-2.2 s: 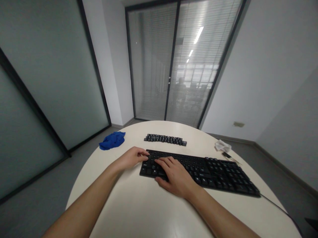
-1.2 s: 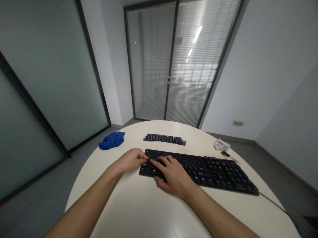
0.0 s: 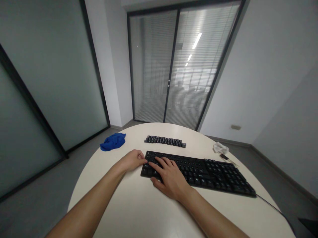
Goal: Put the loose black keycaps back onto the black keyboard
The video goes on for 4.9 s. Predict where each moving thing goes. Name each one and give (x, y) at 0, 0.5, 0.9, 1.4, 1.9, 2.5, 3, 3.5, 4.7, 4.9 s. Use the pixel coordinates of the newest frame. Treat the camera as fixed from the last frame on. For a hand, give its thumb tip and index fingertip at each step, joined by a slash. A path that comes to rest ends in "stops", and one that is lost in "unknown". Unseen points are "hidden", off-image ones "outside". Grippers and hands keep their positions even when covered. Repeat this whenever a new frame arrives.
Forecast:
black keycap: (183, 147) (183, 147) (183, 147) (183, 147) (183, 147) (183, 147) (187, 146) (196, 162) (196, 167) (195, 164)
left hand: (147, 161)/(144, 160) (164, 168)/(167, 154) (167, 174)/(170, 160) (175, 173)/(175, 157) (187, 169)/(183, 159) (185, 169)/(183, 159) (185, 169)/(183, 158) (189, 171)/(192, 160) (194, 178)/(200, 167) (195, 179)/(201, 168)
right hand: (153, 178)/(150, 163) (159, 182)/(160, 158) (185, 190)/(185, 157) (176, 187)/(181, 156) (201, 156)/(198, 154) (192, 148)/(190, 146) (190, 147)/(189, 146) (201, 164)/(196, 162) (200, 167)/(199, 167) (200, 166)/(197, 163)

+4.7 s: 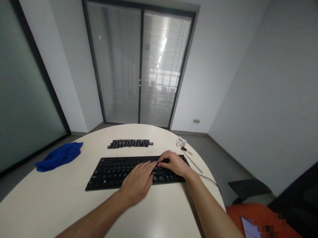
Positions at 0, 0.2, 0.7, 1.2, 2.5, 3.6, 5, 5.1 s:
left hand: (152, 176)/(158, 164) (152, 177)/(159, 165) (155, 181)/(159, 166) (154, 183)/(157, 165) (156, 184)/(157, 167) (150, 171)/(146, 160) stops
right hand: (158, 164)/(158, 164) (158, 162)/(157, 160) (158, 161)/(159, 156) (156, 160)/(157, 156) (156, 162)/(156, 156) (159, 156)/(156, 156) (149, 146)/(150, 147) (150, 148)/(150, 147)

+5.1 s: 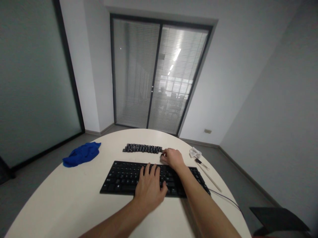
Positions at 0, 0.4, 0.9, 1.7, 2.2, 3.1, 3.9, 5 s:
black keycap: (163, 154) (166, 172) (164, 173) (165, 172) (165, 173) (168, 175) (167, 176) hidden
left hand: (164, 181)/(160, 168) (161, 175)/(163, 166) (157, 176)/(163, 171) (158, 177)/(164, 172) (158, 177)/(164, 171) (171, 193)/(169, 181) (169, 195)/(168, 182) (158, 169)/(157, 166)
right hand: (164, 156)/(164, 155) (167, 174)/(164, 170) (166, 175)/(162, 173) (167, 173)/(164, 172) (166, 174)/(164, 173) (171, 180)/(165, 174) (172, 198)/(165, 175) (168, 174)/(166, 174)

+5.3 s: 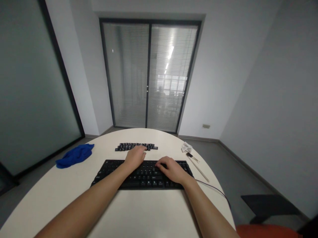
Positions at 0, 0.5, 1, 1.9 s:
black keycap: (149, 149) (149, 148) (150, 148) (147, 164)
left hand: (144, 153)/(147, 150) (149, 149)/(150, 150) (150, 148)/(152, 148) (146, 166)/(149, 163)
right hand: (157, 165)/(155, 167) (160, 161)/(155, 163) (162, 159)/(156, 160) (158, 163)/(154, 162)

